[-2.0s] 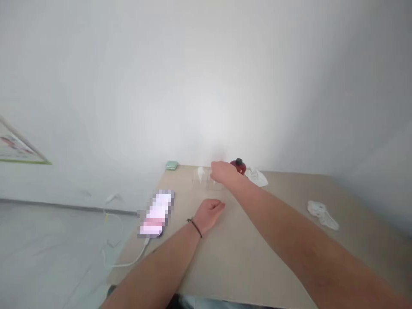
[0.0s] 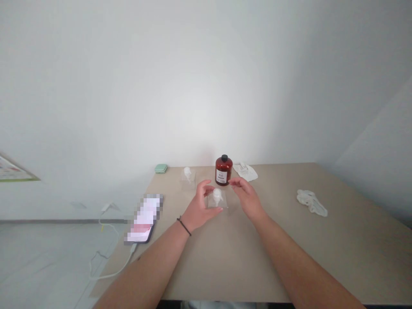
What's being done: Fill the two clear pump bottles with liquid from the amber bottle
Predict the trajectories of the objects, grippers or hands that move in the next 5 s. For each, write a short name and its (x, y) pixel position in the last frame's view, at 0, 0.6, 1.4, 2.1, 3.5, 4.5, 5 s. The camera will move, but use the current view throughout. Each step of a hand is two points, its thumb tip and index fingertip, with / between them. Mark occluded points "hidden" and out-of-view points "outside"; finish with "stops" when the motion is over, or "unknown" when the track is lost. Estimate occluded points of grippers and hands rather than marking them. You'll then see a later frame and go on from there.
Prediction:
left hand: (222, 208)/(210, 182) (223, 213)/(222, 191) stops
right hand: (233, 185)/(229, 182) (215, 200)/(216, 194) (217, 198)/(213, 196) (219, 197)/(216, 196) (217, 200)/(218, 193) (221, 196)/(217, 194) (220, 198)/(217, 195)

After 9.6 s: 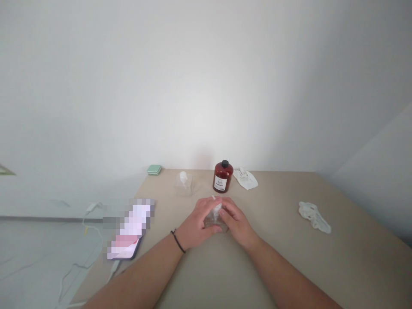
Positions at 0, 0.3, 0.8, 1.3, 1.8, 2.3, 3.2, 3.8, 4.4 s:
white pump head: (217, 208) (218, 207) (222, 204) (221, 208) (227, 205) (236, 206) (250, 201) (262, 187) hidden
left hand: (222, 229)/(222, 200) (223, 230)/(220, 198) (222, 230)/(208, 190) (222, 230)/(212, 192) (222, 231)/(211, 193) (222, 231)/(211, 193) (221, 230)/(211, 193) (221, 229)/(212, 194) (221, 229)/(214, 197)
right hand: (220, 209)/(212, 203) (215, 213)/(213, 201) (218, 208)/(217, 200) (217, 213)/(217, 202) (224, 210)/(222, 199) (231, 209)/(230, 198) (245, 206)/(243, 194) (261, 189)/(257, 181) (252, 190)/(249, 181)

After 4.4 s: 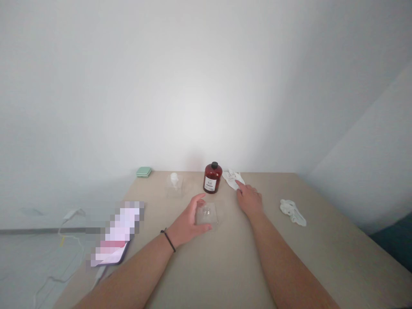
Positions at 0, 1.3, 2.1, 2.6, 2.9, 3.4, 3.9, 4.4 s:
clear square bottle: (207, 215) (207, 215) (204, 201) (203, 198) (202, 201) (200, 198) (198, 192) (203, 189)
amber bottle with white label: (212, 179) (212, 179) (212, 179) (212, 179) (212, 179) (222, 174) (216, 210) (209, 218)
black screw cap: (214, 165) (214, 165) (214, 165) (214, 165) (214, 165) (226, 160) (221, 191) (211, 205)
left hand: (211, 226)/(204, 196) (182, 193)/(165, 180) (192, 202)/(178, 185) (197, 207)/(194, 190) (199, 207)/(200, 195) (197, 205)/(199, 189) (198, 202)/(197, 185) (192, 202)/(193, 186)
right hand: (240, 190)/(237, 181) (215, 220)/(213, 192) (204, 213)/(206, 185) (207, 205)/(210, 183) (214, 181)/(225, 165) (217, 174)/(231, 155) (213, 215)/(225, 181) (204, 229)/(211, 194)

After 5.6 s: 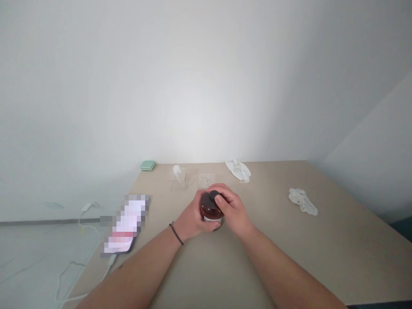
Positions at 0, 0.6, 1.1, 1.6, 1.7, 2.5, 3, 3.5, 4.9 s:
black screw cap: (214, 196) (214, 197) (215, 196) (214, 196) (214, 195) (215, 194) (241, 182) (240, 186) hidden
left hand: (220, 225)/(213, 195) (220, 226)/(213, 193) (221, 226)/(214, 193) (221, 227)/(213, 193) (221, 225)/(214, 193) (220, 224)/(213, 194) (219, 225)/(213, 193) (219, 225)/(213, 193) (211, 219)/(209, 191)
right hand: (215, 196)/(208, 194) (223, 190)/(215, 185) (223, 190)/(214, 185) (224, 191)/(215, 185) (220, 194)/(214, 185) (214, 198)/(212, 191) (235, 184)/(242, 183) (237, 187)/(235, 183) (241, 193)/(233, 181)

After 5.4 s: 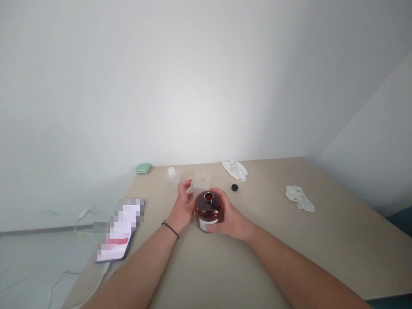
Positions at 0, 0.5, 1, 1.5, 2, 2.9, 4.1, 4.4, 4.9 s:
clear square bottle: (202, 182) (202, 182) (200, 186) (204, 191) (202, 195) (202, 208) (197, 214) stops
amber bottle with white label: (209, 212) (223, 201) (219, 199) (226, 200) (225, 203) (232, 198) (231, 204) stops
right hand: (206, 232)/(209, 191) (221, 210)/(220, 184) (216, 208)/(217, 183) (225, 209)/(223, 184) (225, 211)/(222, 187) (229, 214)/(227, 181) (237, 217)/(223, 190) stops

